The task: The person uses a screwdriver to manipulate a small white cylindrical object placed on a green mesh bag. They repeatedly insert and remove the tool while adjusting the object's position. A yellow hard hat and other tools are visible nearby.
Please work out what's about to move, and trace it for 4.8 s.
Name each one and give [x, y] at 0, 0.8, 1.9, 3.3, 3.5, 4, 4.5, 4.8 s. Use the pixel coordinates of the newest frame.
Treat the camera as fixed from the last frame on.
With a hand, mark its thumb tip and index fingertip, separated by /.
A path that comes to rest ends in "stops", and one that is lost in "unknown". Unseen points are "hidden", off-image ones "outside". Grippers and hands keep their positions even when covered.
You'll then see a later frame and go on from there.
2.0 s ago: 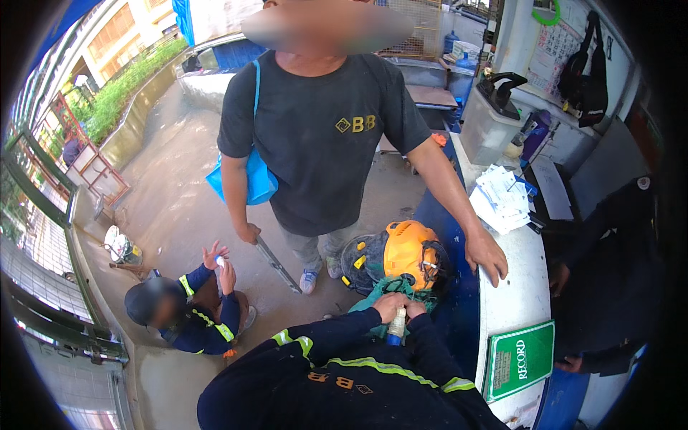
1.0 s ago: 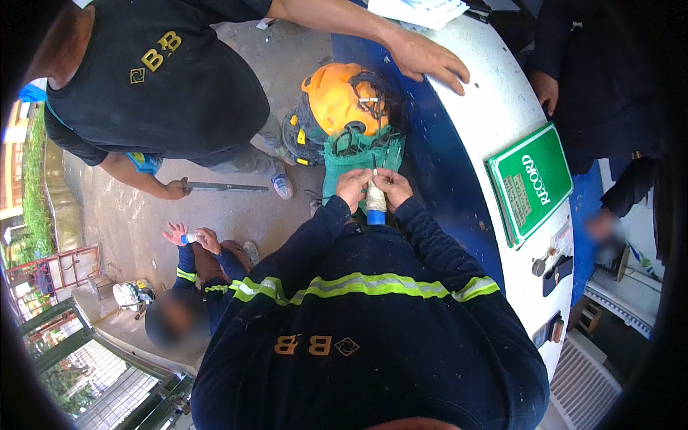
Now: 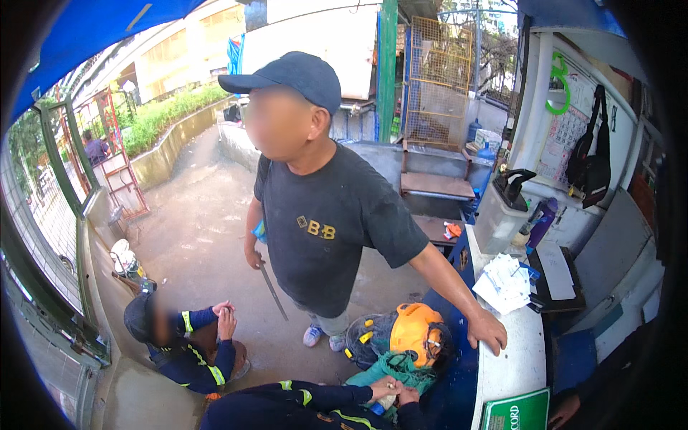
white and blue industrial plug: [384, 403] [389, 397] [372, 394] [376, 397] stops
left hand: [395, 391]/[396, 383] [397, 395]/[392, 386] [387, 388]/[390, 383] [387, 382]/[392, 386] stops
right hand: [397, 383]/[402, 388] [407, 387]/[402, 388] [401, 400]/[400, 396] [396, 397]/[393, 393] [395, 396]/[392, 390] [387, 399]/[388, 392] [399, 396]/[394, 392] [396, 399]/[394, 392]

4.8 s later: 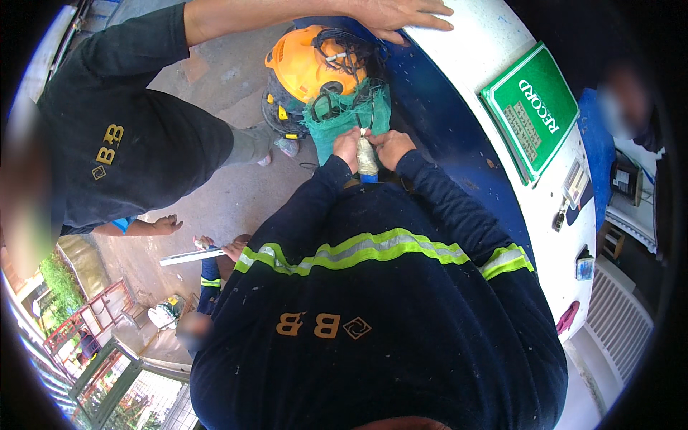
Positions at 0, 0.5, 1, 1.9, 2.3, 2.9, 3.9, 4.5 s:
right hand: [380, 147]/[369, 140] [372, 147]/[371, 137] [387, 149]/[381, 140] [382, 140]/[378, 137] [368, 145]/[365, 143] [379, 121]/[384, 120] [371, 123]/[372, 123] [369, 131]/[354, 117]

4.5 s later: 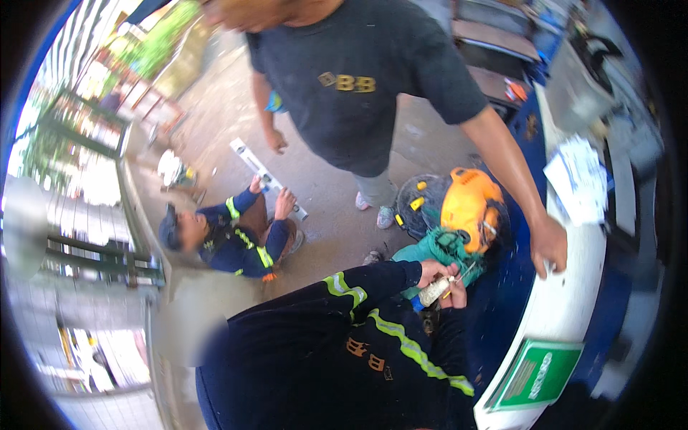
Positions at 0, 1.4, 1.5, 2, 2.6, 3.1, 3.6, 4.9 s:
white and blue industrial plug: [432, 292] [421, 267] [422, 269] [435, 274] [424, 281] [425, 279] [427, 279] [460, 280]
small yellow-handled screwdriver: [461, 276] [484, 284] [480, 279] [450, 278] [446, 279] [446, 277] [447, 280] [457, 313]
left hand: [450, 276]/[451, 278] [434, 272]/[435, 259] [433, 275]/[435, 260] [435, 280]/[443, 262] [435, 269]/[432, 266] [440, 280]/[442, 274] [440, 282]/[441, 274] [460, 254]/[468, 271]
right hand: [451, 283]/[453, 265] [468, 280]/[471, 277] [465, 277]/[468, 273] [447, 266]/[445, 272] [451, 266]/[450, 267] [453, 261]/[449, 269] [457, 261]/[450, 266] [467, 296]/[455, 292]

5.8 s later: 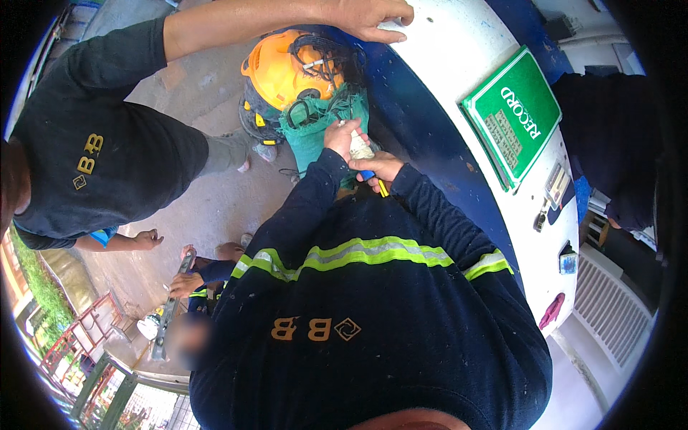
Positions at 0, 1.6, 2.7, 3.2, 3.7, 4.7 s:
white and blue industrial plug: [361, 153] [333, 159] [342, 164] stops
small yellow-handled screwdriver: [380, 183] [377, 140] [355, 146] [352, 134] [350, 141] hidden
left hand: [357, 121]/[353, 123] [349, 158]/[336, 144] [343, 144]/[344, 130] [347, 140]/[344, 126] stops
right hand: [353, 165]/[354, 168] [365, 145]/[366, 150] [359, 148]/[355, 144] [358, 140]/[353, 136] [351, 143]/[345, 138] [353, 142]/[351, 142]

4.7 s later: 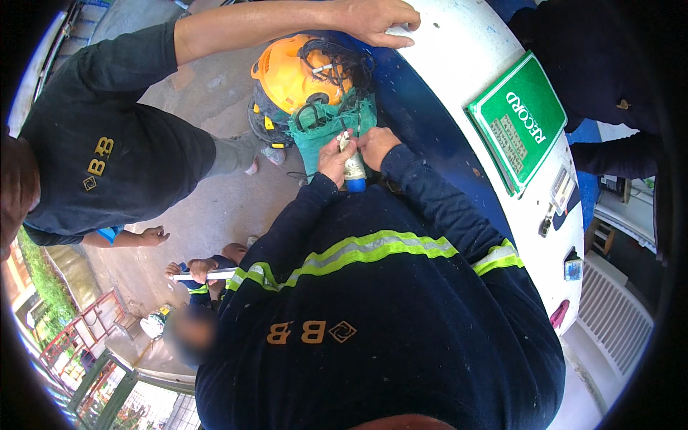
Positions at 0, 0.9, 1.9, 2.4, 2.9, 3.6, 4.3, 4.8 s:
right hand: [361, 146]/[359, 146] [370, 151]/[363, 150] [369, 149]/[366, 141] [373, 151]/[367, 145] [374, 139]/[368, 139] [357, 149]/[353, 148] [374, 129]/[370, 123] [375, 153]/[370, 146]

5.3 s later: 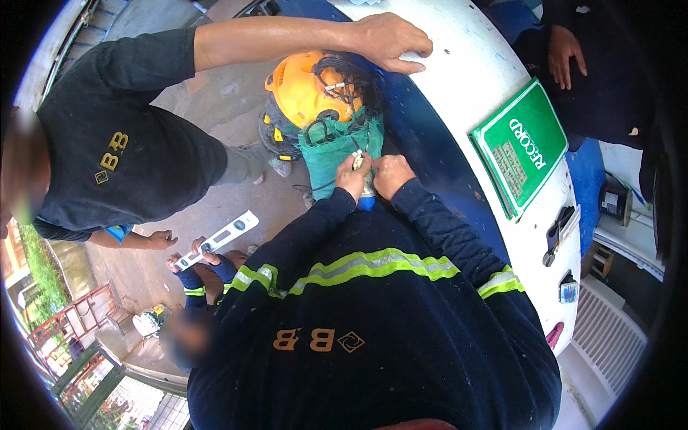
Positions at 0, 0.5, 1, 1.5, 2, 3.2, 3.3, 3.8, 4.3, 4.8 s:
white and blue industrial plug: [364, 183] [365, 183] [365, 181] [365, 183] [360, 182] [352, 185] [349, 186] [349, 189] stops
small yellow-handled screwdriver: [379, 169] [381, 167] [379, 170] [379, 170] [371, 167] [370, 160] [369, 167] [365, 168] [365, 166] [363, 171]
left hand: [368, 158]/[369, 158] [366, 156]/[369, 156] [370, 158]/[368, 154] [371, 158]/[368, 155] [358, 155]/[360, 151] [339, 156]/[349, 151] [340, 156]/[350, 152] [347, 158]/[358, 155] stops
right hand: [377, 170]/[375, 169] [380, 169]/[379, 163] [384, 172]/[380, 168] [381, 170]/[377, 168] [374, 169]/[374, 167] [372, 165]/[367, 158] [374, 171]/[365, 162] [378, 172]/[364, 169] [373, 168]/[362, 168] [367, 175]/[357, 169]

